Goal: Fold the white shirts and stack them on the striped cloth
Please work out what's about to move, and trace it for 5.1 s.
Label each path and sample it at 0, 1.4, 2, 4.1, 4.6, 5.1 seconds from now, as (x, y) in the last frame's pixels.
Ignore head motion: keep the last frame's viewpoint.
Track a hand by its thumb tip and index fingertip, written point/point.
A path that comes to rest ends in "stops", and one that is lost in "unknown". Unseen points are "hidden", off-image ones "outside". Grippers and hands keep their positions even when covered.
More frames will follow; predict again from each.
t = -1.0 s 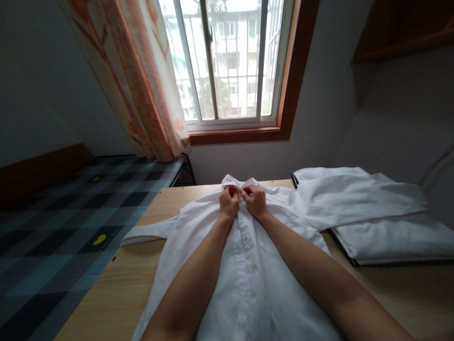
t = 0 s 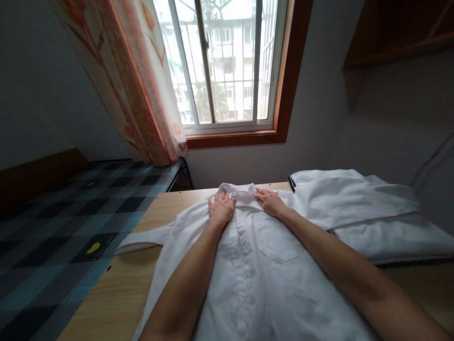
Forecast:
white button-up shirt: (245, 263) (242, 262) (249, 284) hidden (253, 335) (249, 299)
left hand: (235, 199)/(231, 193) (235, 202)/(231, 189) (230, 236)/(225, 214) unknown
right hand: (256, 199)/(251, 194) (240, 207)/(241, 194) (279, 267)/(269, 237) unknown

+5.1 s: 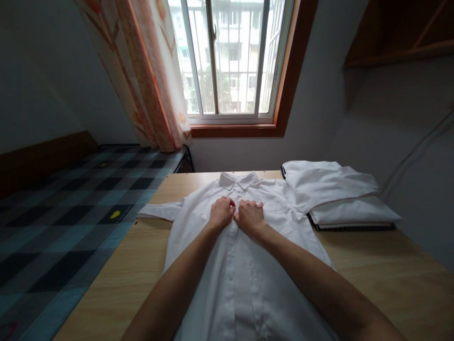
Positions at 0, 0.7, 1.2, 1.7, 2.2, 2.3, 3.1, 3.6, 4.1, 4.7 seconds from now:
right hand: (237, 211)/(241, 207) (241, 201)/(240, 200) (244, 202)/(243, 200) (241, 203)/(242, 200) (243, 202)/(242, 200) (241, 203)/(242, 201) (241, 205)/(242, 201) (239, 206)/(240, 202) (239, 206)/(240, 202) (242, 202)/(244, 199)

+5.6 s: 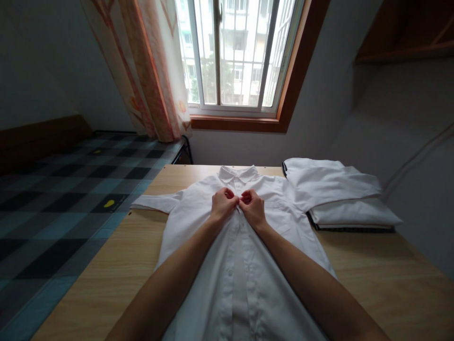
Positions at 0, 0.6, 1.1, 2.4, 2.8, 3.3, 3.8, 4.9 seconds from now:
white button-up shirt: (239, 243) (239, 243) (239, 243) (239, 228) (238, 233) (240, 237) (239, 235) (240, 229)
left hand: (237, 199)/(234, 199) (236, 198)/(234, 198) (231, 199)/(234, 195) (232, 183)/(233, 175) (231, 180)/(229, 178) (236, 210)/(238, 205) (235, 204)/(236, 206) (235, 200)/(234, 202)
right hand: (239, 200)/(242, 196) (242, 197)/(244, 194) (245, 197)/(244, 193) (251, 187)/(252, 181) (261, 221)/(259, 205) (263, 217)/(262, 209) (238, 205)/(240, 205) (247, 199)/(248, 200)

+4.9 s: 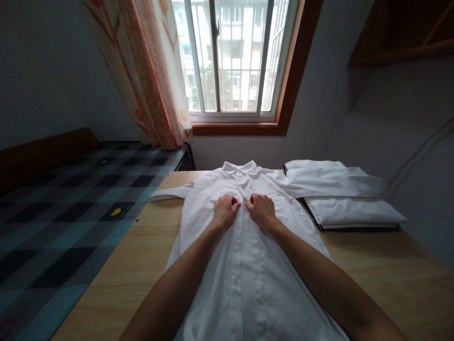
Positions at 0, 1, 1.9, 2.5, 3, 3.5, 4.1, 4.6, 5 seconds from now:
white button-up shirt: (245, 232) (245, 232) (245, 233) (245, 233) (245, 233) (245, 233) (245, 234) (249, 228) (250, 224)
left hand: (238, 203)/(238, 205) (239, 205)/(240, 210) (240, 204)/(240, 207) (238, 205)/(241, 207) (238, 203)/(240, 206) (239, 204)/(240, 206) (238, 205)/(241, 192) stops
right hand: (250, 202)/(251, 203) (245, 206)/(242, 204) (241, 206)/(243, 205) (242, 206)/(242, 209) (242, 205)/(242, 207) (243, 204)/(243, 206) (248, 199)/(248, 201) (264, 203)/(263, 193) (266, 196)/(267, 193)

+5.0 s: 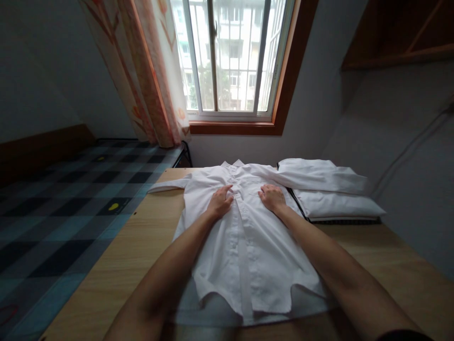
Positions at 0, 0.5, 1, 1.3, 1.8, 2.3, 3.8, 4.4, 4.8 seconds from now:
left hand: (231, 196)/(233, 186) (222, 340)/(240, 291) (227, 277)/(227, 279) outside/(253, 327) (223, 195)/(221, 192) (236, 213)/(239, 213) (240, 217)/(240, 221) (244, 214)/(242, 218) (244, 214)/(241, 218)
right hand: (259, 192)/(260, 189) outside/(263, 295) (290, 281)/(292, 288) (298, 297)/(301, 307) (233, 225)/(237, 218) (249, 213)/(247, 214) (245, 214)/(242, 217) (242, 217)/(241, 219) (242, 218)/(242, 218)

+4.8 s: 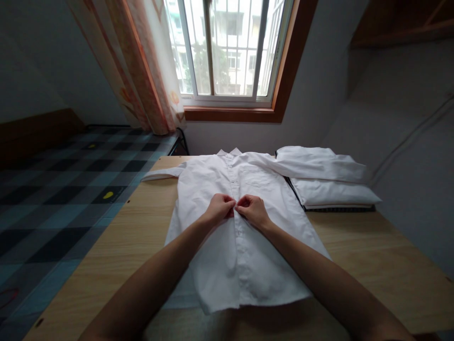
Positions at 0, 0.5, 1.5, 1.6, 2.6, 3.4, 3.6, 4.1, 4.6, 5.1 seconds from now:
left hand: (238, 202)/(235, 206) (239, 200)/(236, 203) (235, 201)/(231, 199) (234, 201)/(230, 199) (232, 271)/(236, 235) (230, 216)/(230, 219) (241, 236)/(240, 235) (243, 235)/(244, 236) (242, 229)/(240, 233) (241, 231)/(241, 236)
right hand: (236, 206)/(237, 206) (239, 204)/(236, 204) (239, 200)/(239, 203) (239, 200)/(240, 202) (243, 277)/(231, 252) (243, 232)/(243, 233) (249, 228)/(252, 235) (254, 227)/(255, 229) (249, 227)/(249, 230) (249, 230)/(246, 231)

